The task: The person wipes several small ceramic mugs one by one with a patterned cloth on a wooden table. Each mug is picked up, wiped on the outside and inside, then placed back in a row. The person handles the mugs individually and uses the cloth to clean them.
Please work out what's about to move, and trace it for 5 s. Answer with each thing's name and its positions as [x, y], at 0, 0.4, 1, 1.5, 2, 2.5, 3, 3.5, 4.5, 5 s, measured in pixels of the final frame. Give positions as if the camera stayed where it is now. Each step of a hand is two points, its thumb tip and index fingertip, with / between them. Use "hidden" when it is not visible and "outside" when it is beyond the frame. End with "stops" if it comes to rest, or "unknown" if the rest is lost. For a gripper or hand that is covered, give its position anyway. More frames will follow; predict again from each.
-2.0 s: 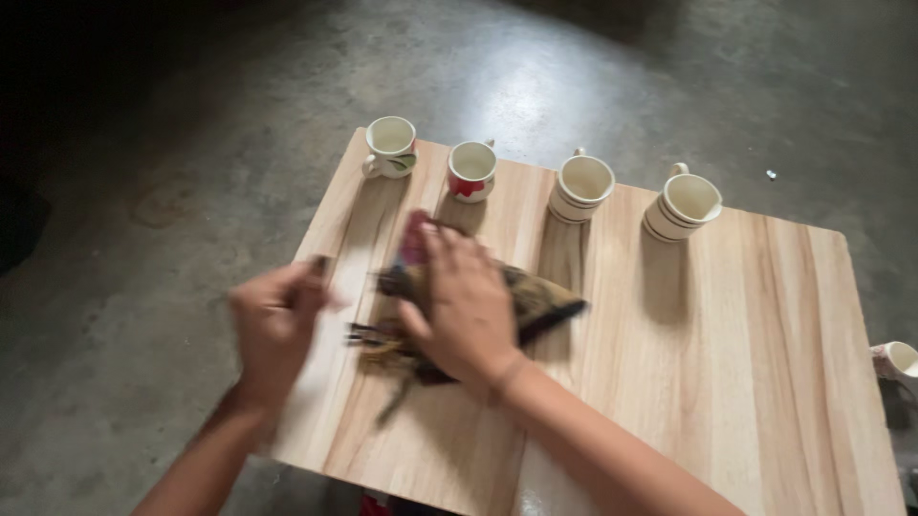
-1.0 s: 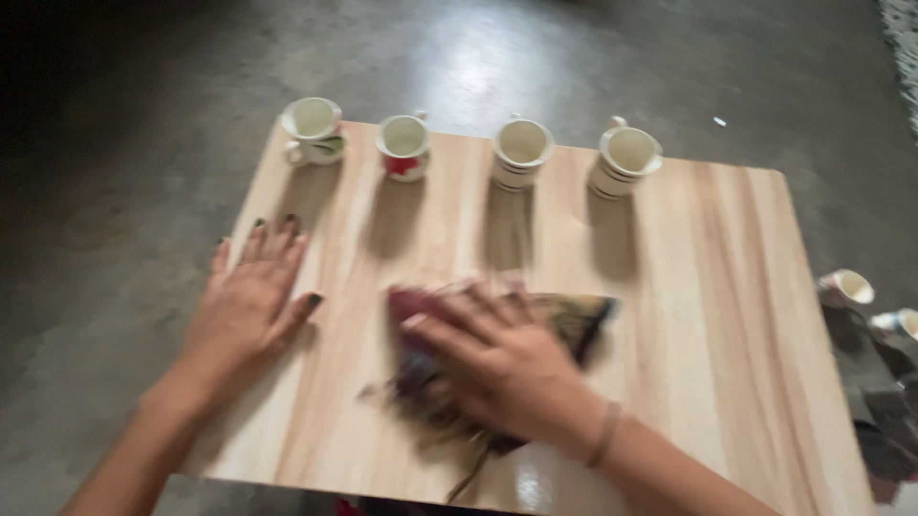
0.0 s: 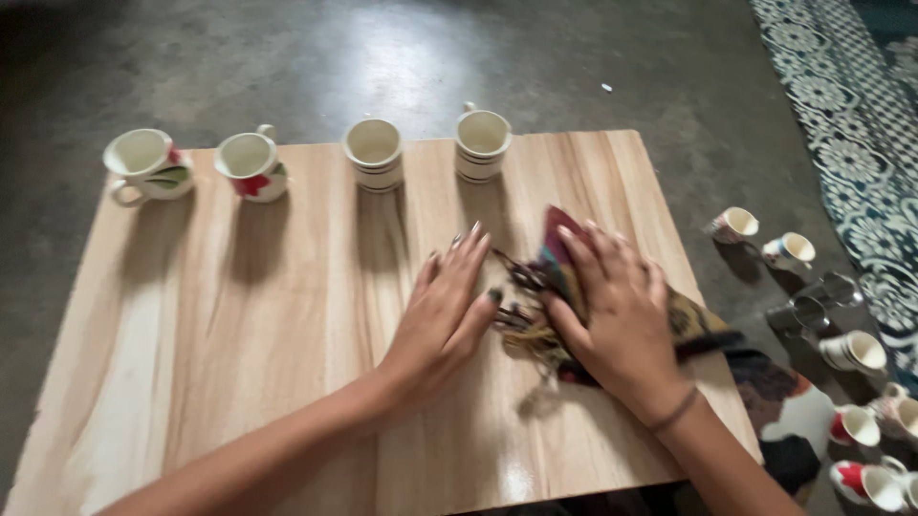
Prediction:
patterned fringed cloth: [602, 315] [537, 264] [537, 264] [537, 264] [537, 264] [537, 264] [537, 264] [547, 253] [549, 220] [501, 259]
cream mug with dark stripes: [852, 351] [852, 351] [852, 351] [899, 271] [899, 281] [805, 157] [450, 217] [416, 225] [417, 227] [435, 235]
left hand: [489, 299]/[483, 237] [678, 302]/[704, 266] [733, 292]/[758, 228] [737, 300]/[759, 246] [730, 310]/[742, 269] [759, 260]/[744, 148] [457, 240]/[450, 188] [416, 242]/[420, 204] [413, 241]/[401, 195] [418, 283]/[417, 194]
right hand: [546, 299]/[569, 227] [808, 241]/[795, 234] [825, 343]/[839, 332] [814, 326]/[827, 310] [830, 321]/[839, 325] [758, 224]/[772, 203] [527, 191]/[535, 145] [531, 198]/[531, 162] [560, 197]/[580, 163] [488, 227]/[486, 170]

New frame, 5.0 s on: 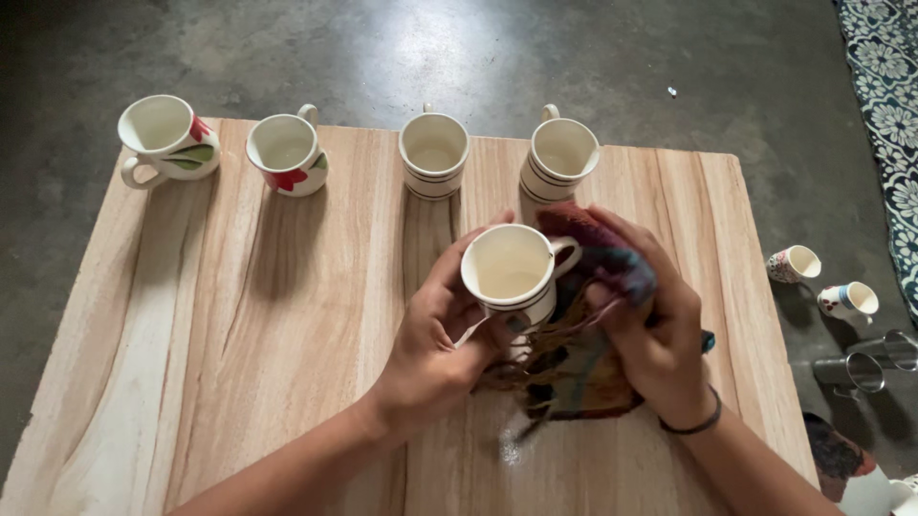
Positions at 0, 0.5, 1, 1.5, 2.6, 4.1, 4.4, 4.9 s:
patterned fringed cloth: [595, 322] [579, 333] [577, 346] [576, 344] [576, 363] [581, 358] [585, 361] [559, 370]
cream mug with dark stripes: [511, 277] [503, 273] [488, 257] [496, 266] [497, 268] [519, 268] [519, 274] [481, 264]
left hand: [490, 343]/[503, 228] [499, 321]/[490, 230] [500, 303]/[486, 219] [483, 313]/[486, 220] [515, 309]/[489, 235] [511, 320]/[493, 217] [526, 335]/[488, 225] [507, 311]/[482, 222]
right hand: [592, 287]/[597, 212] [591, 309]/[576, 244] [587, 319]/[567, 260] [594, 317]/[569, 259] [588, 325]/[573, 276] [584, 299]/[604, 271] [582, 306]/[597, 277] [523, 344]/[528, 281]

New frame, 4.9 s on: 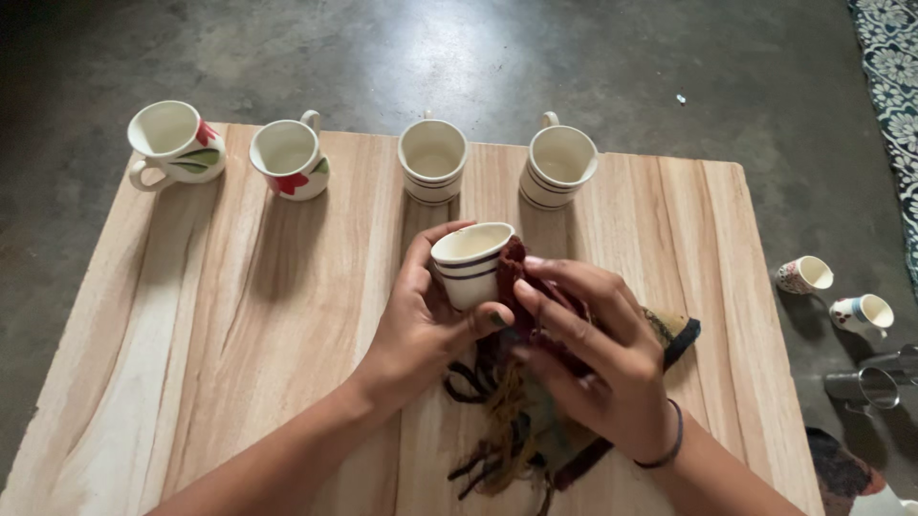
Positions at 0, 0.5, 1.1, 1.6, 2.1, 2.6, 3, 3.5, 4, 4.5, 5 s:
patterned fringed cloth: [552, 373] [566, 365] [562, 370] [559, 355] [541, 370] [560, 354] [544, 361] [549, 362] [572, 335] [560, 340] [560, 363]
cream mug with dark stripes: [475, 265] [501, 269] [492, 286] [497, 290] [503, 276] [507, 290] [477, 269] [470, 258] [503, 274] [478, 279] [472, 285]
left hand: [499, 313]/[479, 224] [489, 291]/[483, 243] [502, 322]/[501, 253] [445, 279]/[494, 258] [441, 281]/[509, 252] [498, 321]/[484, 241] [463, 285]/[467, 222] [448, 274]/[459, 213] [529, 357]/[484, 225] [509, 351]/[489, 221] [501, 348]/[474, 240]
right hand: [516, 346]/[520, 283] [529, 329]/[542, 269] [538, 341]/[526, 288] [536, 327]/[556, 245] [522, 342]/[515, 303] [553, 309]/[565, 232] [521, 328]/[527, 250] [493, 332]/[516, 264] [558, 284]/[571, 219] [528, 320]/[518, 272] [522, 318]/[519, 282]

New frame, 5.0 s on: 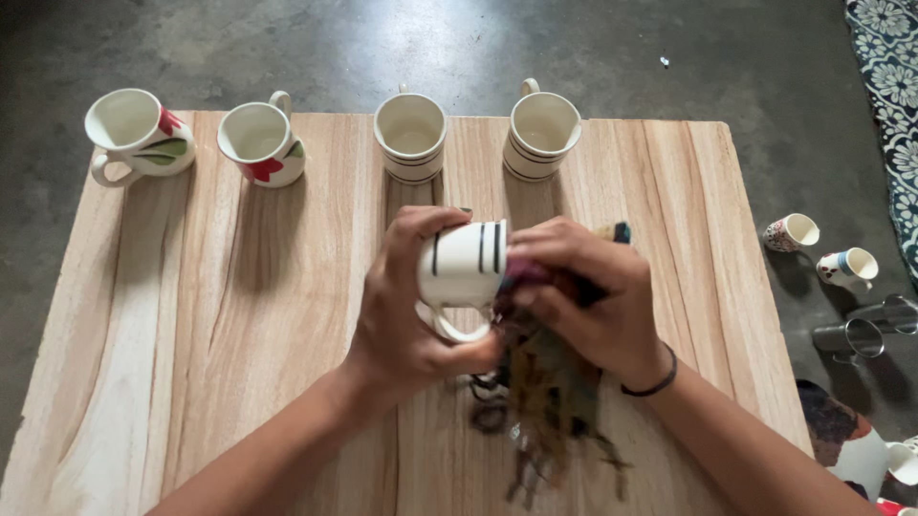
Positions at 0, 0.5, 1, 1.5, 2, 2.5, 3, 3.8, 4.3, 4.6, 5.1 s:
patterned fringed cloth: [556, 337] [541, 311] [595, 329] [550, 317] [549, 329] [536, 335] [554, 319] [576, 345] [544, 331] [580, 345] [576, 339]
cream mug with dark stripes: [463, 264] [427, 256] [477, 256] [447, 259] [473, 234] [456, 242] [495, 216] [483, 242] [463, 245] [488, 245] [484, 249]
left hand: [496, 326]/[461, 217] [457, 272]/[439, 224] [516, 322]/[474, 211] [411, 273]/[463, 218] [497, 285]/[426, 179] [439, 248]/[455, 197] [493, 277]/[486, 229] [509, 341]/[458, 184] [434, 278]/[469, 210] [521, 340]/[464, 188] [512, 338]/[469, 197]
right hand: [516, 295]/[511, 258] [490, 295]/[473, 272] [548, 244]/[515, 235] [500, 310]/[478, 287] [535, 266]/[526, 222] [500, 311]/[503, 255] [539, 261]/[536, 215] [544, 281]/[527, 234] [509, 305]/[509, 266] [557, 268]/[535, 236] [544, 275]/[533, 238]

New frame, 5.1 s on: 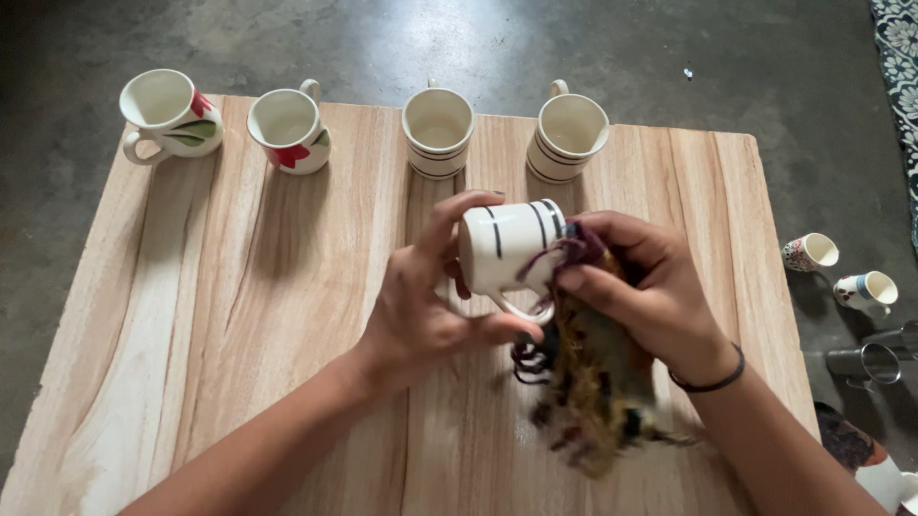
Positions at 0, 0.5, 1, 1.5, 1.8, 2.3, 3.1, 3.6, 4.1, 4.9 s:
patterned fringed cloth: [595, 344] [615, 298] [574, 323] [575, 333] [569, 348] [576, 332] [583, 332] [586, 311] [574, 315] [602, 369]
cream mug with dark stripes: [512, 247] [497, 231] [488, 244] [496, 242] [495, 248] [494, 247] [498, 252] [495, 253] [489, 223] [511, 253]
left hand: [536, 338]/[500, 194] [529, 317]/[476, 180] [525, 319]/[497, 203] [528, 316]/[501, 212] [521, 313]/[499, 219] [525, 316]/[504, 221] [531, 322]/[510, 221] [535, 323]/[509, 221] [540, 310]/[470, 181] [554, 357]/[497, 210]
right hand: [568, 278]/[558, 241] [631, 232]/[626, 205] [578, 280]/[579, 247] [572, 296]/[572, 261] [546, 320]/[548, 283] [565, 306]/[557, 273] [561, 316]/[550, 291] [561, 316]/[548, 297] [555, 283]/[554, 244] [562, 301]/[531, 267]

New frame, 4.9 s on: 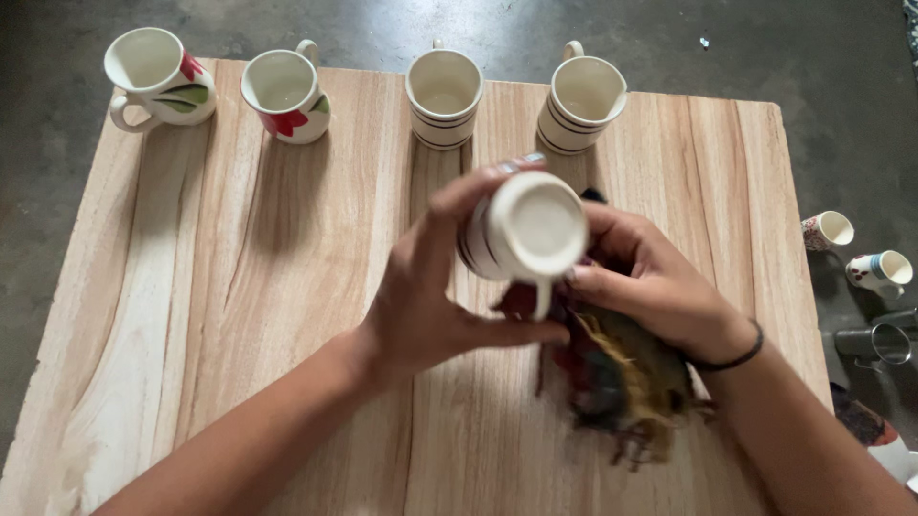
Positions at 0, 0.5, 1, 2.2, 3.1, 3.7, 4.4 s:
patterned fringed cloth: [614, 351] [613, 288] [596, 308] [609, 301] [578, 300] [608, 308] [587, 322]
cream mug with dark stripes: [524, 229] [506, 221] [509, 221] [524, 225] [522, 223] [541, 266] [517, 256]
left hand: [566, 337]/[510, 183] [537, 296]/[497, 174] [552, 308]/[502, 169] [568, 319]/[492, 154] [547, 306]/[429, 123] [577, 363]/[439, 150] [560, 337]/[428, 143]
right hand: [575, 281]/[541, 246] [623, 240]/[657, 213] [594, 253]/[586, 211] [611, 223]/[598, 181] [563, 302]/[559, 259] [589, 226]/[572, 202] [538, 279]/[540, 244]

